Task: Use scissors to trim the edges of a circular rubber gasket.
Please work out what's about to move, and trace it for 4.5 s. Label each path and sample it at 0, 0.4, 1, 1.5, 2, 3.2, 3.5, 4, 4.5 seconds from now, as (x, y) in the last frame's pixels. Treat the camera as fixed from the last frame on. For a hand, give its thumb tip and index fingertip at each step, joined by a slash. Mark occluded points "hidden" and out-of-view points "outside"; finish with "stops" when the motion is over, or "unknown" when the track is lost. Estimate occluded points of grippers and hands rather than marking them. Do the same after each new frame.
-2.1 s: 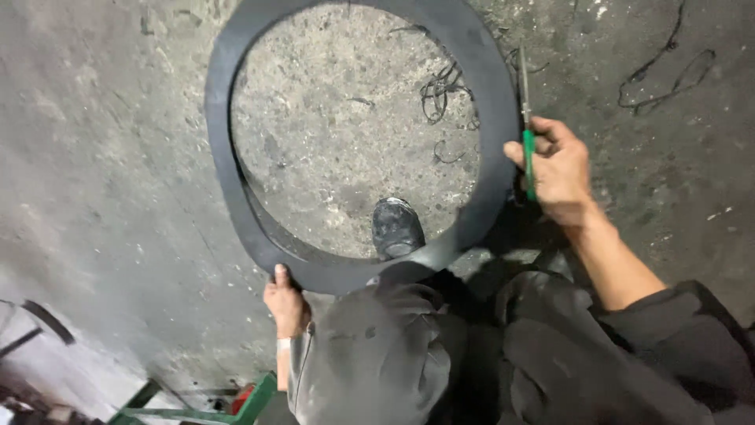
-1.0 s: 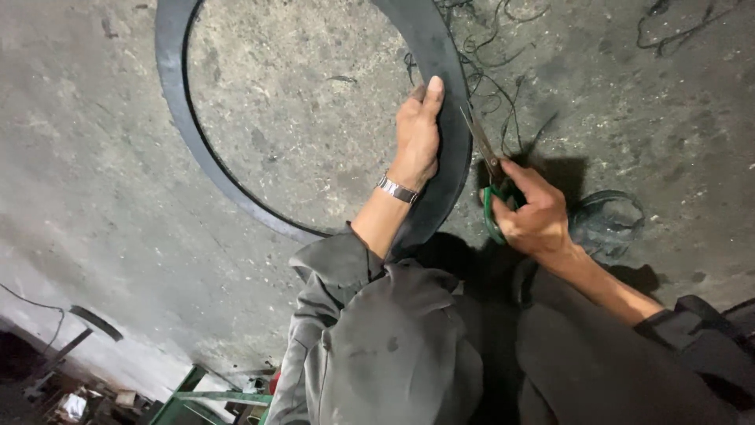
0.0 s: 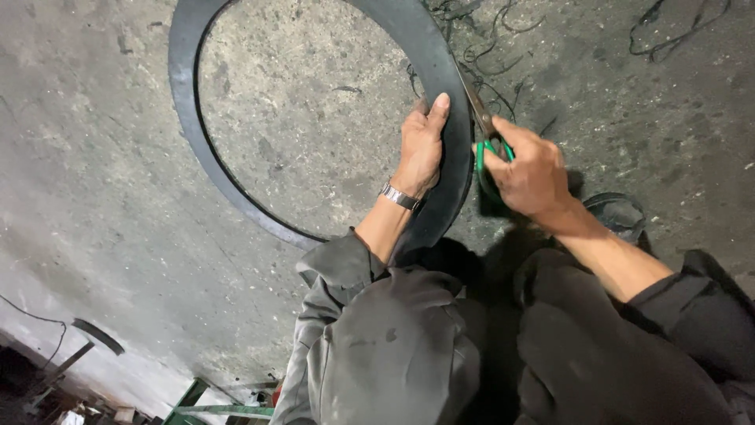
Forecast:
green-handled scissors: (486, 132) (498, 170) (485, 118) (459, 58) (484, 66) (502, 164) (495, 138) (479, 67) (437, 26)
smooth black rubber ring gasket: (320, 113) (321, 112) (323, 117) (322, 122) (336, 129) (329, 120) (328, 120) (327, 122) (323, 130)
left hand: (442, 98)/(452, 89) (443, 94)/(453, 90) (447, 104)/(457, 93) (446, 124)/(455, 123) (460, 175)/(446, 178) (431, 62)/(438, 66) (433, 67)/(442, 69) (434, 69)/(435, 64) (441, 77)/(442, 87)
right hand: (481, 151)/(493, 122) (493, 188)/(507, 158) (480, 134)/(491, 107) (456, 78)/(466, 53) (458, 96)/(474, 64) (492, 184)/(504, 155) (491, 153)/(504, 125) (476, 87)/(484, 60) (423, 48)/(433, 8)

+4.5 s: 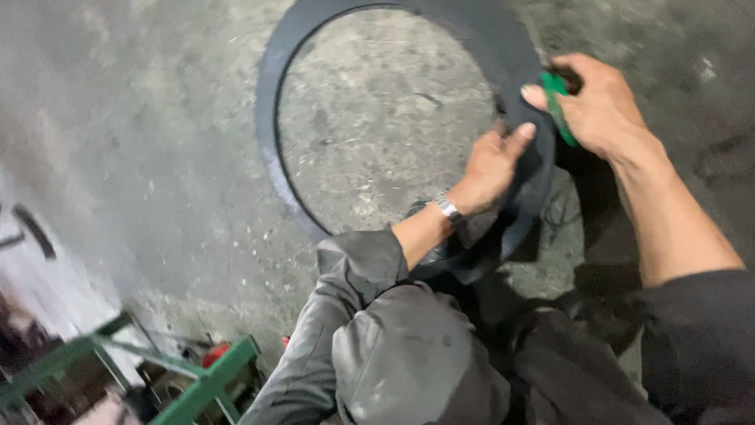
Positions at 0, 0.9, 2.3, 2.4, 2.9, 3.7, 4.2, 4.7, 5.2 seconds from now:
green-handled scissors: (552, 85) (630, 182) (538, 234) (538, 231) (551, 199) (540, 169) (513, 193) (513, 194) (516, 152)
smooth black rubber ring gasket: (401, 128) (435, 140) (404, 101) (403, 102) (408, 102) (393, 116) (385, 134) (377, 121) (380, 124)
left hand: (531, 128)/(521, 135) (330, 244)/(318, 244) (519, 134)/(523, 136) (517, 134)/(519, 136) (523, 137)/(524, 133) (488, 186)/(484, 181) (464, 153)/(470, 162) (464, 93)/(481, 97) (473, 104)/(486, 114)
right hand: (532, 98)/(553, 68) (597, 193)/(629, 172) (524, 248)/(546, 226) (522, 246)/(543, 224) (538, 209)/(563, 189) (527, 180)/(538, 166) (502, 207)/(518, 184) (499, 209)/(523, 186) (504, 164)/(518, 152)

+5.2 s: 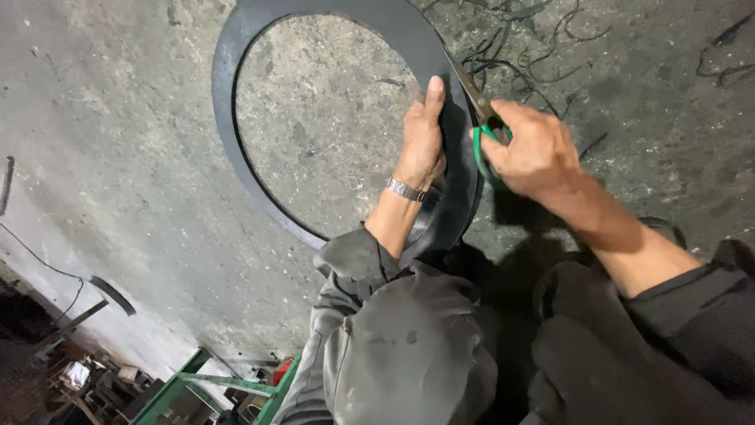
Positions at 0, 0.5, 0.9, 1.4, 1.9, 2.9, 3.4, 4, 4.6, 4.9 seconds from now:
green-handled scissors: (485, 116) (503, 152) (485, 106) (464, 58) (491, 118) (460, 50) (622, 120) (516, 169) (548, 190) (531, 195)
smooth black rubber ring gasket: (344, 128) (341, 124) (339, 122) (335, 124) (325, 130) (340, 131) (413, 120) (356, 110) (352, 103) (356, 95)
left hand: (431, 78)/(451, 84) (436, 79)/(455, 79) (434, 81)/(451, 74) (431, 87)/(452, 82) (412, 93)/(443, 100) (459, 105)/(482, 100) (340, 246)/(326, 254) (301, 222)/(296, 224) (483, 91)/(497, 91) (485, 83)/(496, 82)
right hand: (475, 133)/(489, 115) (493, 168)/(510, 139) (477, 124)/(489, 97) (464, 82)/(474, 58) (477, 141)/(488, 116) (451, 79)/(474, 32) (584, 141)/(625, 114) (494, 176)/(505, 152) (532, 208)/(555, 178) (523, 215)/(543, 185)

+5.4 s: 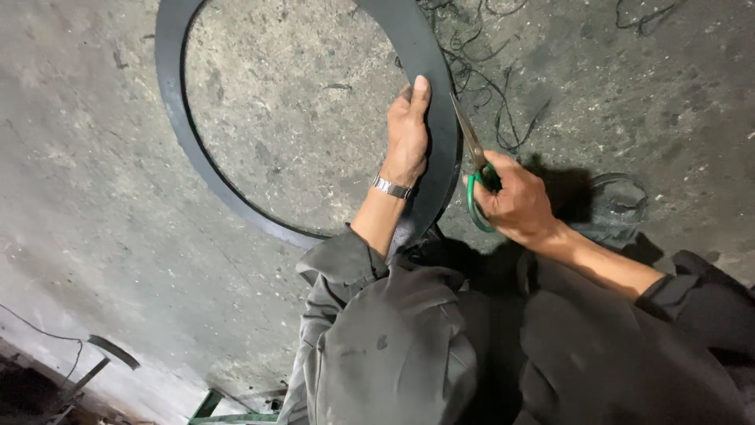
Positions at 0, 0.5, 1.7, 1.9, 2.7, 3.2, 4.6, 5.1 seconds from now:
green-handled scissors: (478, 161) (482, 166) (468, 106) (500, 136) (475, 130) (472, 125) (462, 119) (445, 73)
left hand: (421, 79)/(437, 81) (421, 77)/(438, 79) (427, 91)/(441, 93) (425, 87)/(440, 84) (429, 83)/(443, 77) (429, 87)/(438, 77) (397, 53)/(415, 49) (400, 57)/(411, 46)
right hand: (471, 184)/(484, 155) (473, 189)/(492, 157) (460, 129)/(478, 101) (487, 155)/(504, 124) (469, 158)/(488, 111) (464, 151)/(484, 106) (458, 140)/(469, 95) (442, 95)/(456, 48)

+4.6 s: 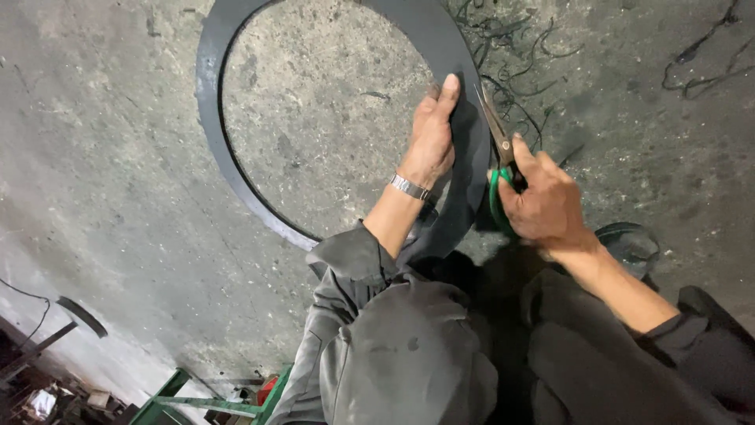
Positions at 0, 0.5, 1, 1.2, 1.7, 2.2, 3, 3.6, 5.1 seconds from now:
green-handled scissors: (504, 156) (495, 110) (471, 46) (466, 29) (575, 86) (574, 122) (530, 206) (514, 204) (568, 189)
smooth black rubber ring gasket: (340, 118) (340, 116) (342, 129) (354, 133) (394, 128) (383, 121) (349, 120) (348, 116) (349, 129)
left hand: (448, 80)/(463, 77) (449, 84)/(459, 74) (456, 105)/(468, 90) (480, 125)/(485, 122) (338, 239)/(320, 241) (318, 257)/(327, 265) (475, 132)/(484, 128) (480, 129)/(480, 121) (473, 183)/(471, 173)
right hand: (495, 176)/(514, 135) (489, 131)/(510, 88) (470, 65)/(483, 30) (456, 57)/(469, 23) (548, 118)/(576, 68) (543, 149)/(571, 110) (510, 220)/(533, 189) (505, 224)/(527, 185) (551, 191)/(572, 166)

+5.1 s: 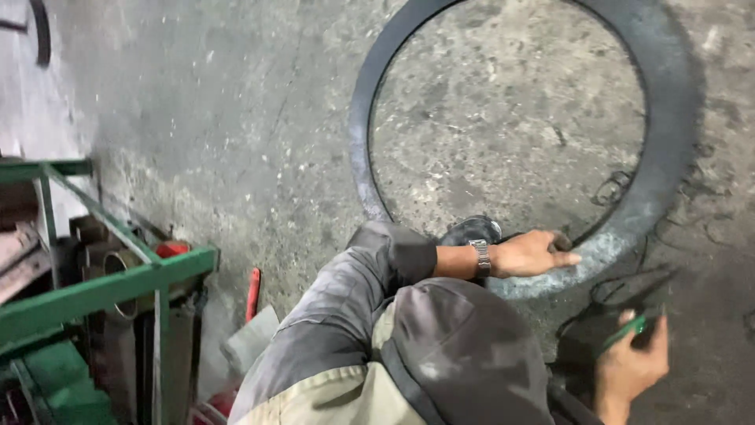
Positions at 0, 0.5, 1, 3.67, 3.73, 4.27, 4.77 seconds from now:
green-handled scissors: (637, 323) (628, 351) (614, 280) outside outside (575, 235) (677, 391)
smooth black rubber ring gasket: (517, 132) (507, 122) (497, 118) hidden hidden (335, 171) (335, 171)
ragged-edged black rubber ring gasket: hidden hidden hidden outside outside outside (669, 223)
left hand: (576, 259)/(563, 249) (468, 224)/(460, 205) (378, 196)/(353, 202) unknown
right hand: (626, 315)/(653, 311) (628, 346)/(655, 345) (645, 349)/(664, 336) outside outside (559, 251)/(592, 226) (665, 359)/(699, 385)

